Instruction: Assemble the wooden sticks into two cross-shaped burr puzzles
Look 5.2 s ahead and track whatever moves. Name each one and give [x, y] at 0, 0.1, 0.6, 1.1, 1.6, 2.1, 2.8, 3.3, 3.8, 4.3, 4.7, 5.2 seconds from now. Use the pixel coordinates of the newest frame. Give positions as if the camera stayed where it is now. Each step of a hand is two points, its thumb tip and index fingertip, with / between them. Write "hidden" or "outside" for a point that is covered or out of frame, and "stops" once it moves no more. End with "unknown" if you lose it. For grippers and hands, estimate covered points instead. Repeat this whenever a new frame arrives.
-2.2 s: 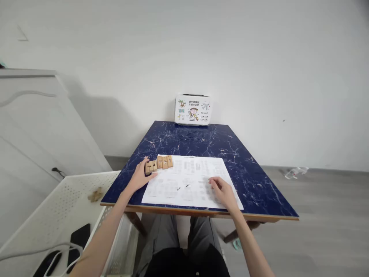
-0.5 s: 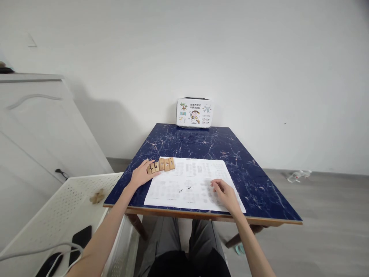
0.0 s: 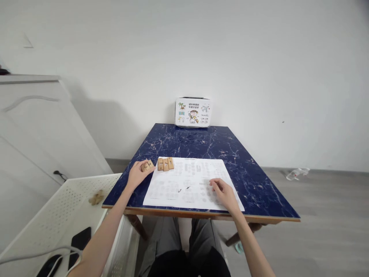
small pale notched wooden stick: [144, 167] [144, 166] [193, 187] [185, 179] [182, 174] [181, 175] [188, 180] [190, 180] [191, 180] [190, 180] [186, 178] [181, 176]
small pale notched wooden stick: [146, 165] [148, 165] [197, 187] [196, 185] stops
small pale notched wooden stick: [150, 164] [151, 163] [201, 186] [202, 186] [204, 183] [206, 177] [194, 178] [192, 180] [190, 179] [190, 181] [186, 179] [182, 177]
left hand: [155, 168]/[149, 162] [157, 166]/[151, 160] [204, 197]/[200, 179] [190, 184]/[186, 172] [179, 174]/[183, 173] [182, 177]/[184, 174] [187, 181]/[190, 178] [190, 183]/[194, 179] [191, 185]/[195, 181] [190, 182]/[193, 187] [188, 180]/[190, 184] [183, 177]/[184, 182]
right hand: [212, 182]/[210, 184] [212, 181]/[210, 184] [212, 181]/[211, 183] [203, 194]/[203, 181] [206, 191]/[204, 187] [208, 182]/[208, 178] [197, 184]/[198, 180] [195, 186]/[195, 181] [194, 188]/[192, 184] [192, 190]/[190, 185] [193, 191]/[190, 187] [196, 186]/[199, 182]

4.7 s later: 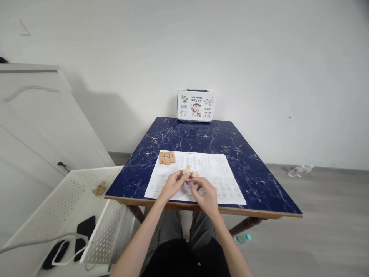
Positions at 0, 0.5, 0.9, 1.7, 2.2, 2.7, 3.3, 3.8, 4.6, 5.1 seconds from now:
small pale notched wooden stick: [187, 172] [182, 169] [185, 171] [187, 172] [187, 171] [189, 174] [190, 175] [191, 174] [190, 175] [198, 171]
small pale notched wooden stick: [194, 175] [196, 177] [192, 176] [191, 177] [194, 176] [195, 180] [193, 180] [195, 178] [193, 180] [202, 177]
small pale notched wooden stick: [187, 172] [182, 170] [185, 171] [188, 173] [189, 173] [191, 176] [192, 176] [193, 175] [192, 177] [201, 173]
left hand: [189, 174]/[190, 178] [184, 171]/[184, 176] [185, 172]/[184, 178] [186, 172]/[186, 178] [186, 172]/[185, 179] [188, 174]/[187, 182] [189, 174]/[187, 182] [188, 174]/[186, 182] [189, 176]/[191, 173] [197, 173]/[199, 164]
right hand: [194, 184]/[191, 180] [197, 180]/[200, 176] [197, 178]/[197, 175] [197, 179]/[193, 173] [194, 181]/[192, 174] [200, 180]/[196, 171] [195, 179]/[193, 174] [193, 183]/[195, 170] [197, 177]/[192, 178] [206, 173]/[198, 173]

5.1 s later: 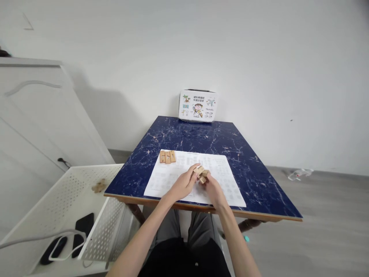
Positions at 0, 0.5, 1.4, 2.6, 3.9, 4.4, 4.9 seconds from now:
small pale notched wooden stick: [199, 171] [201, 171] [199, 173] [195, 184] [223, 161] stops
small pale notched wooden stick: [203, 177] [205, 176] [199, 176] [197, 186] [223, 161] stops
small pale notched wooden stick: [202, 173] [203, 173] [200, 173] [195, 184] [223, 161] stops
left hand: [198, 174]/[200, 165] [201, 175]/[202, 164] [205, 184]/[200, 163] [196, 192]/[198, 175] [194, 184]/[196, 179] [191, 180]/[195, 178] [190, 180]/[194, 178]

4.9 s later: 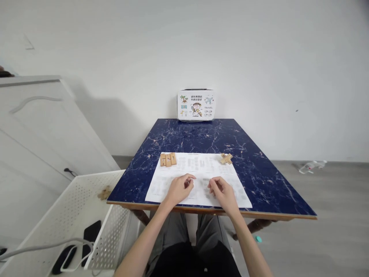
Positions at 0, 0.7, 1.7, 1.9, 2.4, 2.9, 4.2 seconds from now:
flat brown slotted wooden stick: [163, 160] [163, 160] [162, 159] [162, 160] [168, 172] [169, 178] [166, 179]
flat brown slotted wooden stick: [168, 160] [168, 160] [168, 159] [168, 160] [175, 171] [176, 178] [169, 182]
flat brown slotted wooden stick: [174, 159] [174, 159] [173, 160] [173, 161] [180, 173] [181, 180] [181, 182]
left hand: [191, 182]/[196, 181] [178, 164]/[167, 152] [174, 167]/[171, 157] [174, 169]/[171, 159] [180, 184]/[179, 170] [180, 194]/[181, 177] [169, 182]/[164, 180]
right hand: [210, 180]/[210, 186] [210, 179]/[209, 186] [208, 181]/[209, 188] [208, 182]/[209, 189] [208, 182]/[208, 188] [207, 182]/[208, 189] [179, 189]/[181, 173]

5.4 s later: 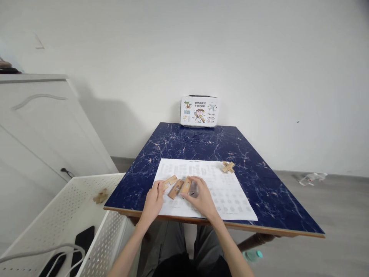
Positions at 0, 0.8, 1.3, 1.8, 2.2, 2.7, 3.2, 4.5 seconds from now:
flat brown slotted wooden stick: [170, 182] [179, 184] [179, 184] [180, 184] [179, 183] [180, 185] stops
left hand: [162, 184]/[165, 185] [177, 181]/[181, 183] [174, 180]/[179, 182] [174, 181]/[179, 183] [174, 181]/[178, 184] [175, 182]/[179, 184] [175, 181]/[179, 184] [176, 184]/[182, 184]
right hand: [184, 193]/[189, 178] [187, 192]/[193, 173] [188, 193]/[192, 173] [188, 194]/[191, 174] [187, 197]/[189, 175] [188, 196]/[191, 174] [187, 196]/[189, 176] [190, 198]/[191, 172]

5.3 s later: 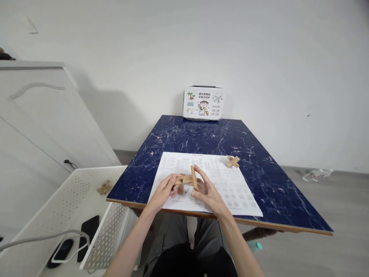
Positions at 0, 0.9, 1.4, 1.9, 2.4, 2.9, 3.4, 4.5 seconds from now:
flat brown slotted wooden stick: [184, 179] [183, 179] [183, 179] [183, 180] [189, 184] [188, 184] [191, 184] [176, 174]
flat brown slotted wooden stick: [194, 178] [193, 177] [192, 177] [191, 178] [186, 183] [186, 184] [188, 184] [177, 171]
left hand: [177, 177]/[184, 176] [177, 176]/[183, 176] [177, 176]/[183, 176] [178, 177]/[184, 179] [183, 179]/[186, 183] [181, 179]/[183, 185] [185, 182]/[186, 186] [178, 176]/[181, 177]
right hand: [191, 193]/[194, 166] [193, 190]/[191, 170] [192, 189]/[193, 168] [190, 192]/[191, 170] [182, 198]/[189, 169] [183, 197]/[190, 169] [186, 198]/[191, 170] [195, 186]/[193, 173]

